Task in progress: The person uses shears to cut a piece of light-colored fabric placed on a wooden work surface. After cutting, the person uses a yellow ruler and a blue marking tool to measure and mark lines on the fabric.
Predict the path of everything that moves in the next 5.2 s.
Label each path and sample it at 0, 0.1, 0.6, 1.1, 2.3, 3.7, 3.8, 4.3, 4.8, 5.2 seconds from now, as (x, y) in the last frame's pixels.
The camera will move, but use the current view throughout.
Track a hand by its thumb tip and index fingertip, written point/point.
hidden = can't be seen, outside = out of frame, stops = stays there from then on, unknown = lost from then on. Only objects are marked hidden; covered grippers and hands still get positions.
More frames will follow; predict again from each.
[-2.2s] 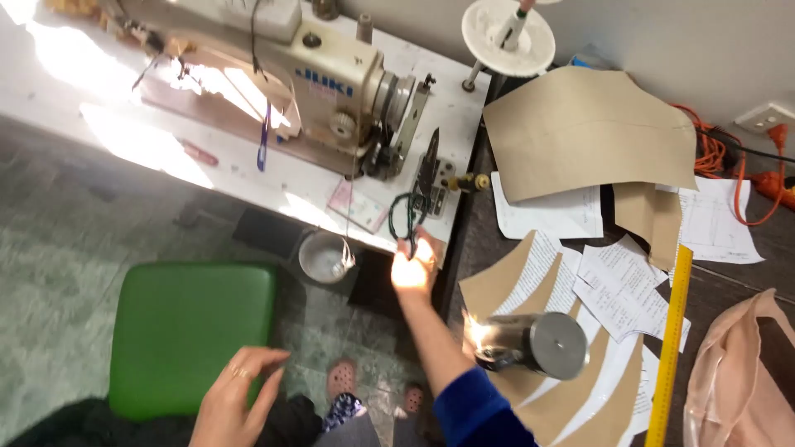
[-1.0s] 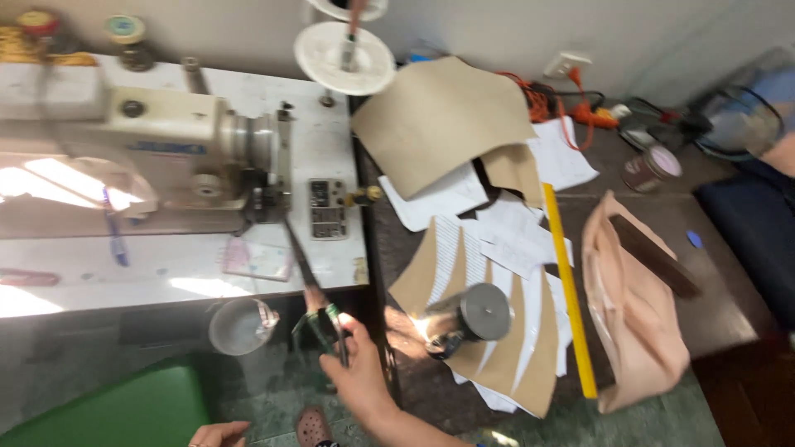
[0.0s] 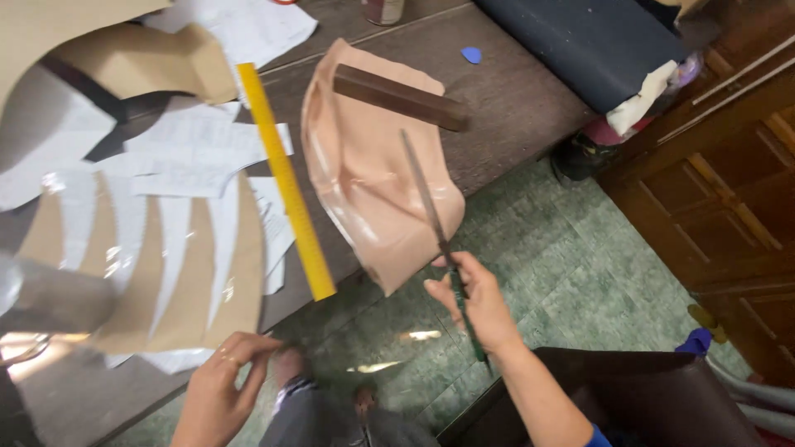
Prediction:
green-handled tailor's shears: (448, 258) (478, 237) (524, 124) (510, 110) (505, 121) (508, 131) (509, 131) (498, 128) (493, 120) (491, 122)
peach satin fabric piece: (383, 171) (383, 171) (382, 156) (368, 130) stops
left hand: (263, 357)/(276, 347) (297, 324)/(308, 316) (385, 156)/(392, 151) (420, 93)/(420, 93) (429, 119)/(422, 95) stops
right hand: (426, 281)/(432, 268) (459, 255)/(463, 248) (511, 125)/(524, 128) (503, 106)/(506, 129) (508, 120)/(505, 137) (508, 129)/(511, 147) (513, 126)/(510, 149) (498, 124)/(500, 146) (488, 120)/(496, 137) (485, 122)/(484, 140)

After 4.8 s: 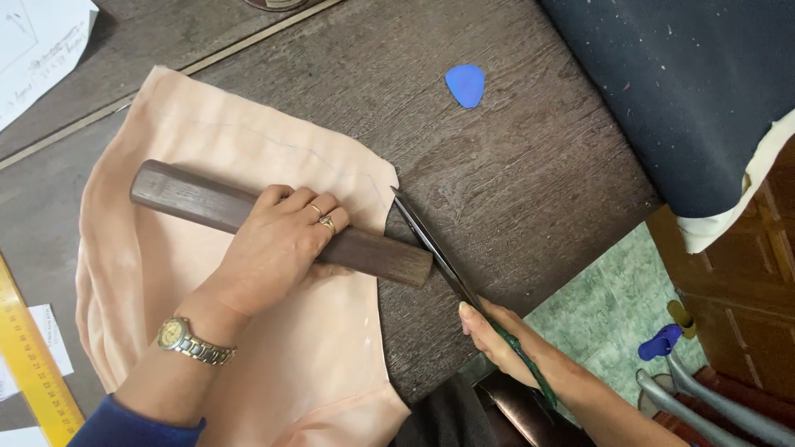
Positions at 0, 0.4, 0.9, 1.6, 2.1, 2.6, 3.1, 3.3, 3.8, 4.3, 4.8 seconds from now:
green-handled tailor's shears: (472, 299) (468, 300) (466, 300) (458, 295) (454, 293) (453, 292) (452, 293) (458, 295) (473, 308) (445, 277) (441, 280)
right hand: (460, 306)/(472, 338) (454, 310)/(449, 331) (451, 310)/(434, 317) (444, 306)/(446, 329) (443, 301)/(440, 325) (440, 299)/(460, 331) (438, 298)/(467, 327) (447, 301)/(432, 319) (468, 309)/(488, 348) (430, 277)/(432, 309) (422, 285)/(409, 285)

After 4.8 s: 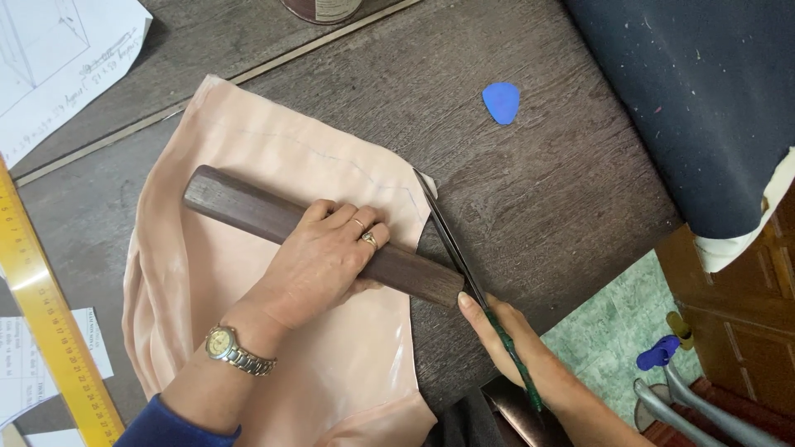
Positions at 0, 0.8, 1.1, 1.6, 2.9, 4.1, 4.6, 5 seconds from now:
green-handled tailor's shears: (477, 292) (543, 251) (557, 217) (550, 197) (554, 189) (539, 191) stops
left hand: (379, 287)/(378, 237) (416, 245)/(377, 241) (384, 202)/(370, 205) (381, 172)/(362, 164) (385, 221)/(372, 210) (395, 223)/(370, 189) (404, 214)/(378, 184) (402, 213)/(381, 186)
right hand: (461, 297)/(442, 295) (542, 255)/(543, 284) (559, 231)/(567, 250) (559, 219)/(572, 215) (564, 187)/(562, 224) (551, 198)/(546, 223) stops

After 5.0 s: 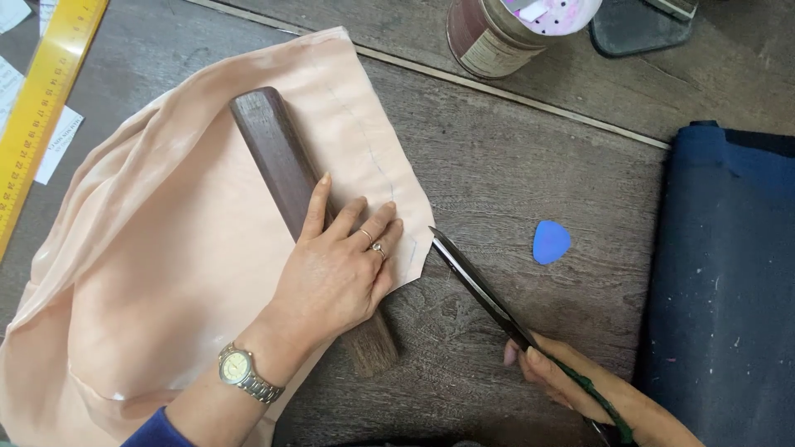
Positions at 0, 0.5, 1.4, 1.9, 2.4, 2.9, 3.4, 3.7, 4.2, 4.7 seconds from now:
green-handled tailor's shears: (522, 339) (524, 338) (520, 320) (519, 322) (512, 317) (511, 317) (511, 316) (509, 318) (494, 332) (453, 342)
left hand: (397, 260)/(399, 223) (397, 263)/(399, 223) (396, 261)/(399, 224) (396, 263)/(399, 223) (397, 259)/(399, 223) (392, 262)/(384, 232) (396, 265)/(396, 226) (396, 267)/(396, 227) (389, 266)/(390, 225) (386, 269)/(387, 227)
right hand: (528, 354)/(507, 371) (529, 350)/(509, 368) (512, 336)/(529, 357) (506, 334)/(532, 357) (499, 329)/(519, 351) (497, 328)/(520, 351) (496, 327)/(515, 352) (494, 330)/(518, 353) (490, 339)/(508, 377) (446, 343)/(450, 387)

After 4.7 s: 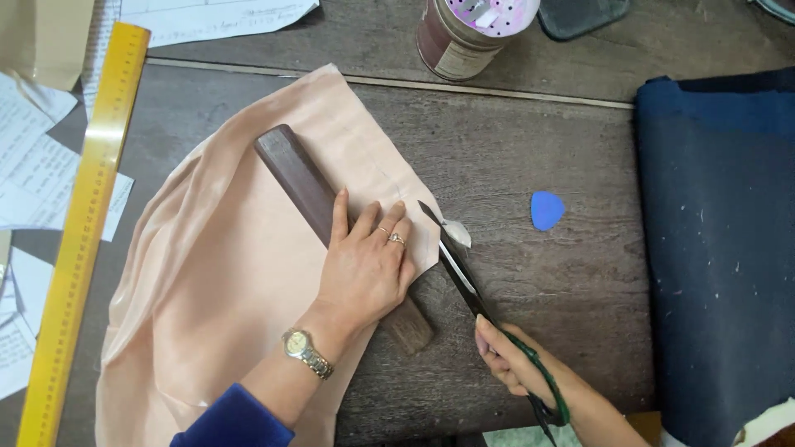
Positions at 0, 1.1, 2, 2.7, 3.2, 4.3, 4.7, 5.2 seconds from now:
green-handled tailor's shears: (482, 313) (452, 313) (447, 298) (483, 261) (485, 246) (473, 251) (456, 245) (454, 240)
left hand: (411, 256)/(405, 220) (409, 256)/(400, 215) (410, 256)/(398, 217) (383, 211)/(373, 169) (374, 196)/(367, 162) (374, 198)/(366, 162) (371, 198)/(360, 158) (369, 197)/(358, 162)
right hand: (476, 315)/(487, 354) (435, 314)/(445, 350) (433, 299)/(446, 336) (474, 265)/(493, 300) (477, 256)/(495, 274) (460, 258)/(481, 280) (439, 249)/(452, 279) (439, 244)/(462, 274)

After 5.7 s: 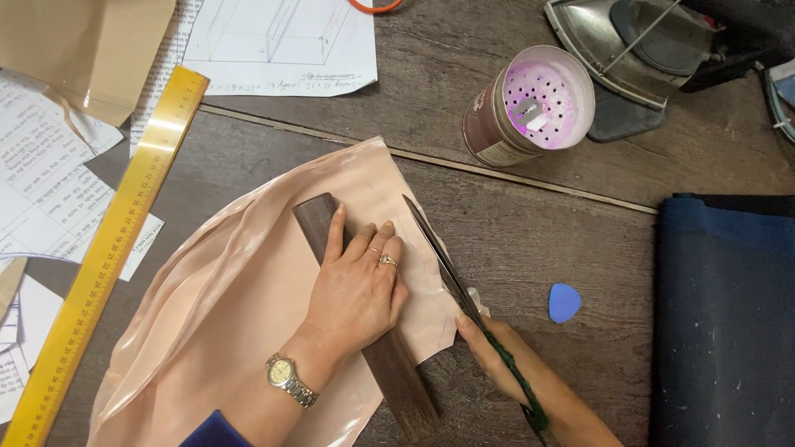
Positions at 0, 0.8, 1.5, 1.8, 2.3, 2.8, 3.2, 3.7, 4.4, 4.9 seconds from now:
green-handled tailor's shears: (472, 313) (481, 282) (483, 283) (483, 284) (481, 282) (482, 282) (480, 282) (480, 279) (476, 272) (474, 273)
peach satin fabric piece: (273, 323) (273, 323) (273, 323) (288, 316) (293, 304) (292, 310) (289, 310) (291, 310) (276, 309) (276, 309)
left hand: (401, 278)/(394, 241) (401, 281)/(394, 242) (353, 209)/(364, 184) (332, 163)/(337, 158) (335, 163)/(332, 161) (329, 156)/(327, 158) (325, 153)/(324, 156) (316, 150)/(322, 171) (356, 198)/(340, 185) (353, 198)/(336, 181)
right hand: (457, 316)/(466, 339) (467, 292)/(486, 316) (469, 294)/(501, 315) (470, 294)/(496, 315) (469, 292)/(491, 309) (470, 293)/(485, 303) (469, 294)/(489, 312) (468, 291)/(492, 314) (464, 284)/(487, 307) (460, 283)/(492, 301)

